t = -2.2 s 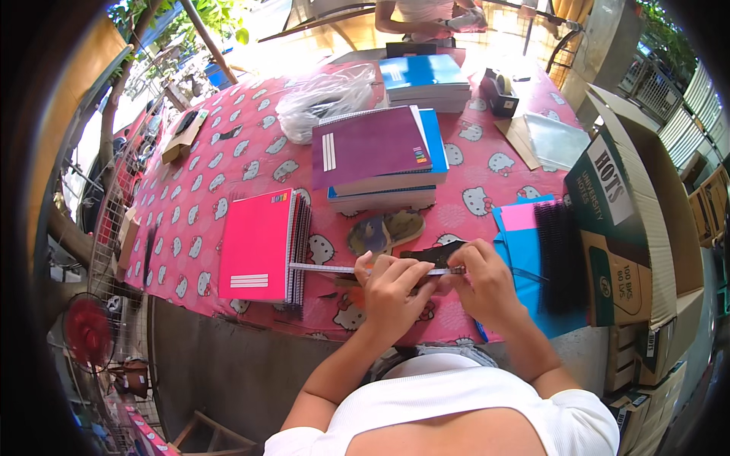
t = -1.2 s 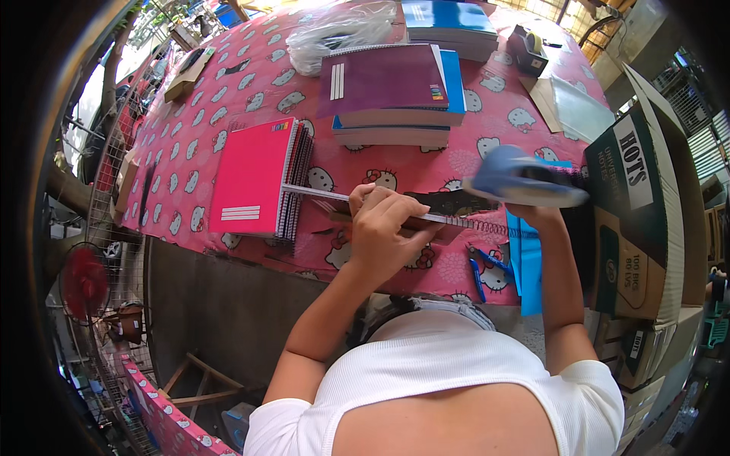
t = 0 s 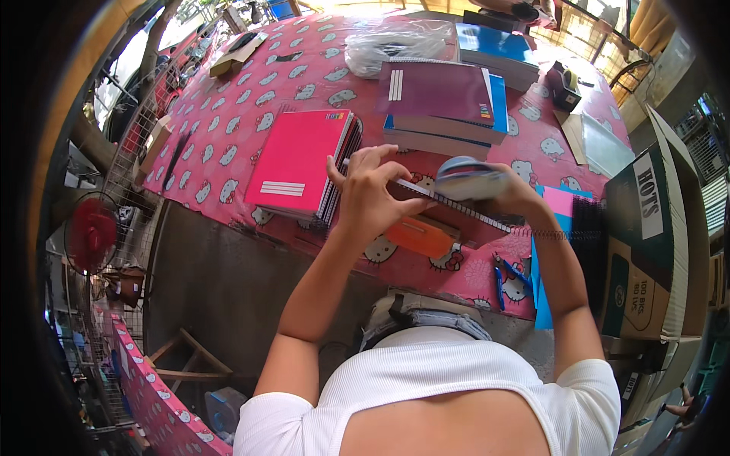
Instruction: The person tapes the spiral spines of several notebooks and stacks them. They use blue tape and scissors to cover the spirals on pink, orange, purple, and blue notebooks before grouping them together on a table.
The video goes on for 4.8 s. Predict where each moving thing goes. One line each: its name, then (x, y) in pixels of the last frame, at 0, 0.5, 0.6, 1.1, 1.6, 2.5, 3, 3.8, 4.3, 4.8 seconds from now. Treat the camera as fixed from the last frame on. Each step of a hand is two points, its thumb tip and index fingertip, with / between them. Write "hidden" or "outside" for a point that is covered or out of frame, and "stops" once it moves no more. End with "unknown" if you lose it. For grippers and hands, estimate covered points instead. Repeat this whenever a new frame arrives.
brown notebook: (439, 214) (442, 207) (439, 204) (432, 205) (428, 201) (486, 207) (273, 143) (304, 168) (297, 154) (297, 154)
blue camouflage slipper: (471, 180) (434, 152) (444, 147) (408, 155) (445, 177) stops
blue-handled pliers: (506, 277) (506, 277) (506, 277) (506, 277) (500, 277) (460, 250) (502, 270) stops
black spiral coil: (490, 220) (475, 203) (465, 195) (442, 190) (437, 182) (500, 200) (283, 123) (345, 181) (336, 163) (336, 163)
left hand: (420, 202)/(406, 183) (399, 189)/(383, 167) (394, 181)/(378, 157) (361, 170)/(355, 148) (367, 150)/(372, 146) (443, 189)/(449, 179) (249, 62)/(253, 59) (233, 206)/(249, 196) (306, 96)/(302, 88) (374, 97)/(382, 101)
right hand: (476, 206)/(465, 171) (451, 180)/(437, 151) (444, 179)/(430, 149) (437, 167)/(423, 149) (498, 284)/(517, 267) (470, 262)/(458, 252) (485, 158)/(489, 156) (350, 96)/(345, 108) (395, 116)/(385, 105) (395, 113)/(381, 103)

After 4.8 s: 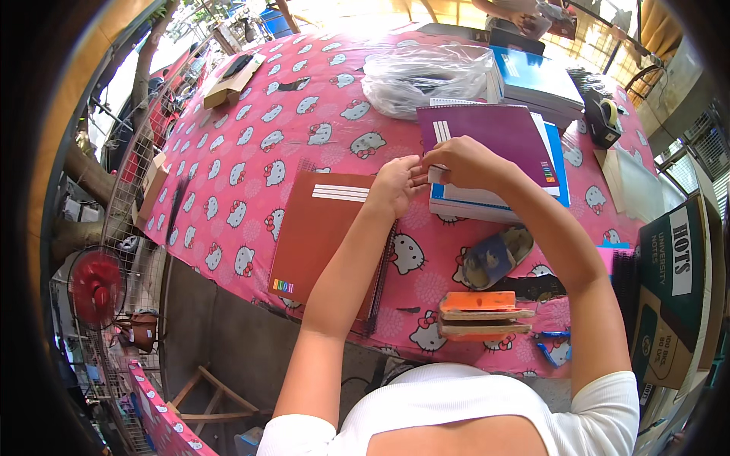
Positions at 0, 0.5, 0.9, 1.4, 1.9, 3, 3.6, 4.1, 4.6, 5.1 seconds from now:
orange notebook: hidden (436, 171) (504, 145) (338, 131) (520, 283) (528, 343) (511, 339) (494, 348) (504, 338) (497, 337)
purple notebook: (490, 139) (493, 141) (520, 96) (531, 152) (520, 152) stops
black spiral coil: hidden hidden hidden hidden hidden hidden (590, 335) (609, 329) (581, 346) (585, 344)
left hand: (415, 155)/(424, 156) (404, 143)/(420, 152) (457, 125)/(459, 123) (285, 171)/(285, 157) (430, 318)/(426, 286) (549, 331)/(552, 318) (545, 340)/(546, 332) (530, 368)/(535, 362) (545, 340)/(550, 330) (539, 340)/(548, 331)
right hand: (444, 178)/(427, 164) (442, 167)/(439, 160) (543, 68)/(542, 49) (482, 178)/(484, 164) (544, 306)/(548, 298) (633, 258)/(637, 257) (574, 337)/(576, 327) (563, 365)/(560, 363) (573, 339)/(575, 329) (565, 340)/(572, 332)

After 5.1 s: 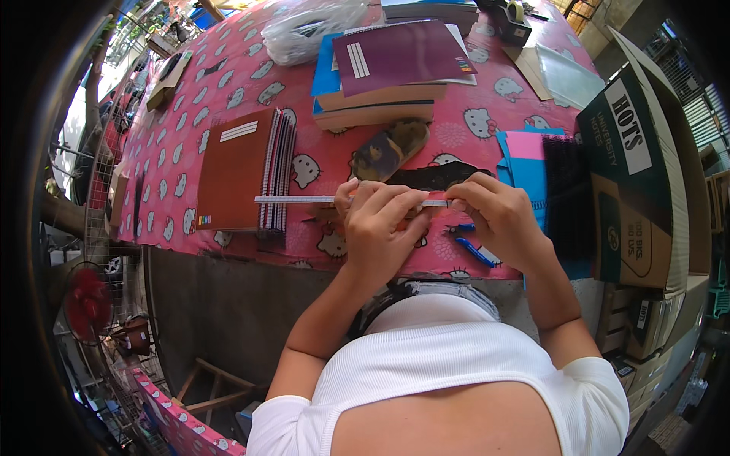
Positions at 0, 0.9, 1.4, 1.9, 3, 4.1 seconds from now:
orange notebook: (342, 201) (359, 203) (353, 196) (369, 206) (384, 196) (370, 196)
blue camouflage slipper: (389, 149) (379, 151) (443, 167) (476, 134) (392, 110) (361, 156)
black spiral coil: (485, 210) (487, 210) (483, 202) (468, 198) (413, 188) (362, 176)
left hand: (422, 212)/(421, 196) (423, 211)/(400, 189) (427, 210)/(403, 196) (396, 205)/(374, 183) (326, 191)/(297, 176) (276, 179)/(276, 168)
right hand: (455, 207)/(457, 194) (401, 164)/(395, 124) (452, 183)/(442, 147) (453, 180)/(433, 142) (385, 167)/(358, 136) (467, 216)/(468, 184)

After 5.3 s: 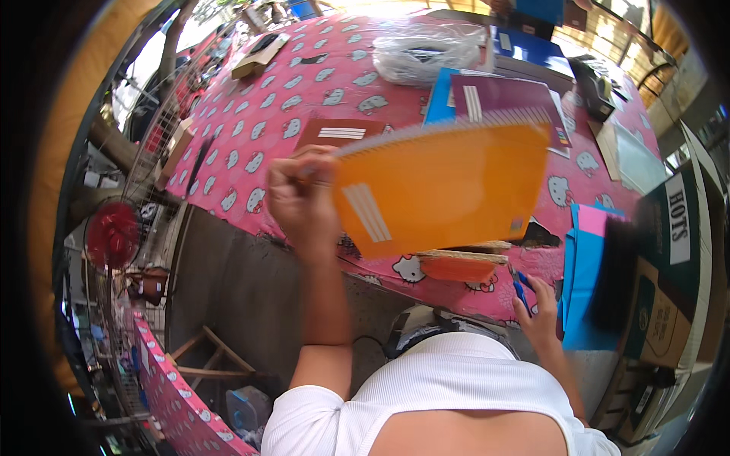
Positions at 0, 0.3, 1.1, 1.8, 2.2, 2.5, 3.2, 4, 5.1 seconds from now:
orange notebook: (439, 188) (318, 179) (319, 170) stops
purple notebook: (505, 99) (505, 99) (501, 82) (489, 163) (470, 215) (453, 249) (449, 238) (442, 242) (442, 244)
black spiral coil: (439, 128) (274, 162) (284, 163) stops
left hand: (329, 164)/(319, 168) (252, 191)/(254, 198) (401, 84)/(373, 74) (420, 160)/(405, 137) (413, 212)/(387, 188) (508, 250)/(486, 204) (526, 258)/(526, 248) (518, 270)/(517, 257) (509, 266)/(509, 248)
right hand: (512, 305)/(525, 279) (554, 216)/(562, 198) (559, 93)/(563, 83) (535, 205)/(546, 182) (516, 247)/(525, 233) (493, 267)/(496, 247) (611, 215)/(611, 216) (550, 267)/(549, 255) (539, 272)/(545, 243)

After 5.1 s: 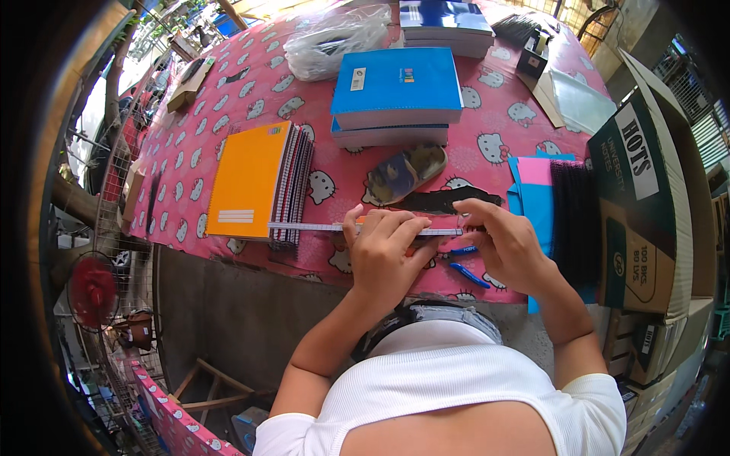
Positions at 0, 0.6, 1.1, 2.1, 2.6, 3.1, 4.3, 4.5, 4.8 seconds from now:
purple notebook: (359, 229) (354, 229) (365, 241) (360, 225) (353, 231) (358, 230) (373, 232) stops
blue camouflage slipper: (406, 173) (406, 173) (398, 170) (441, 193) (448, 199) (494, 187) (396, 194) (411, 184) (357, 189)
black spiral coil: (485, 233) (515, 222) (500, 249) (478, 223) (472, 240) (472, 234) (446, 228) (450, 227) (441, 224)
left hand: (431, 238)/(424, 219) (432, 241)/(429, 226) (430, 248)/(415, 225) (411, 232)/(396, 222) (412, 238)/(397, 231) (418, 241)/(400, 220) (378, 233)/(354, 221) (376, 230)/(351, 216) (355, 229)/(326, 214)
right hand: (466, 240)/(461, 207) (454, 234)/(455, 220) (425, 183)/(419, 154) (465, 213)/(451, 184) (470, 206)/(462, 179) (460, 216)/(450, 185) (422, 208)/(410, 184) (412, 208)/(399, 180) (399, 203)/(380, 172)

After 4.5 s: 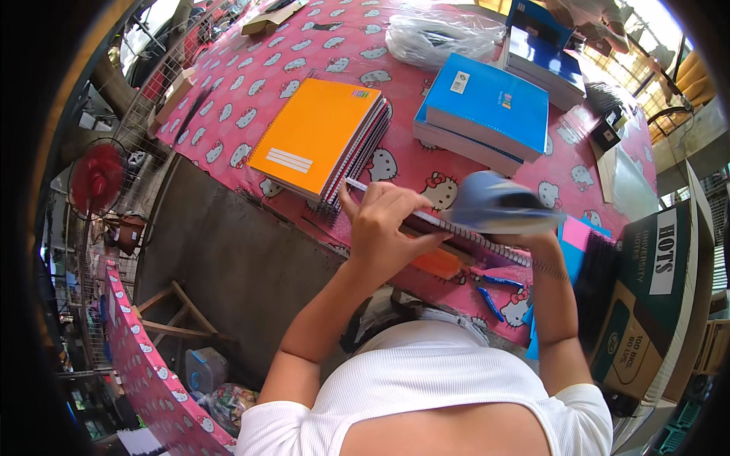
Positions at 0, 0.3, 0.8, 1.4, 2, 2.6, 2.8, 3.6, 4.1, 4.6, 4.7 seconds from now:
purple notebook: (443, 231) (438, 232) (440, 229) (453, 228) (442, 226) (472, 227) (521, 242) (510, 234) (418, 179) (313, 133) (312, 140)
blue camouflage slipper: (504, 206) (448, 188) (435, 181) (456, 175) (450, 169) (512, 198) stops
blue-handled pliers: (492, 293) (492, 293) (492, 293) (492, 293) (492, 293) (501, 314) (499, 285) (500, 290) (471, 276) hidden hidden
black spiral coil: (511, 255) (505, 250) (477, 241) (470, 225) (460, 221) (488, 207) (530, 227) (528, 218) (410, 153) (350, 159) (356, 163)
left hand: (440, 232)/(424, 210) (420, 223)/(401, 198) (410, 215)/(383, 187) (401, 210)/(387, 184) (370, 198)/(366, 176) (416, 187)/(408, 173) (479, 225)/(473, 214) (478, 217)/(478, 195) (357, 183)/(353, 163) (229, 168)/(246, 153) (236, 168)/(251, 159)
right hand: (476, 224)/(474, 194) (463, 214)/(456, 178) (452, 204)/(446, 174) (449, 201)/(441, 170) (479, 189)/(477, 164) (492, 320)/(510, 304) (488, 304)/(522, 273) (493, 303)/(505, 286) (487, 148)/(484, 93) (363, 103)/(374, 83) (365, 99)/(371, 86)

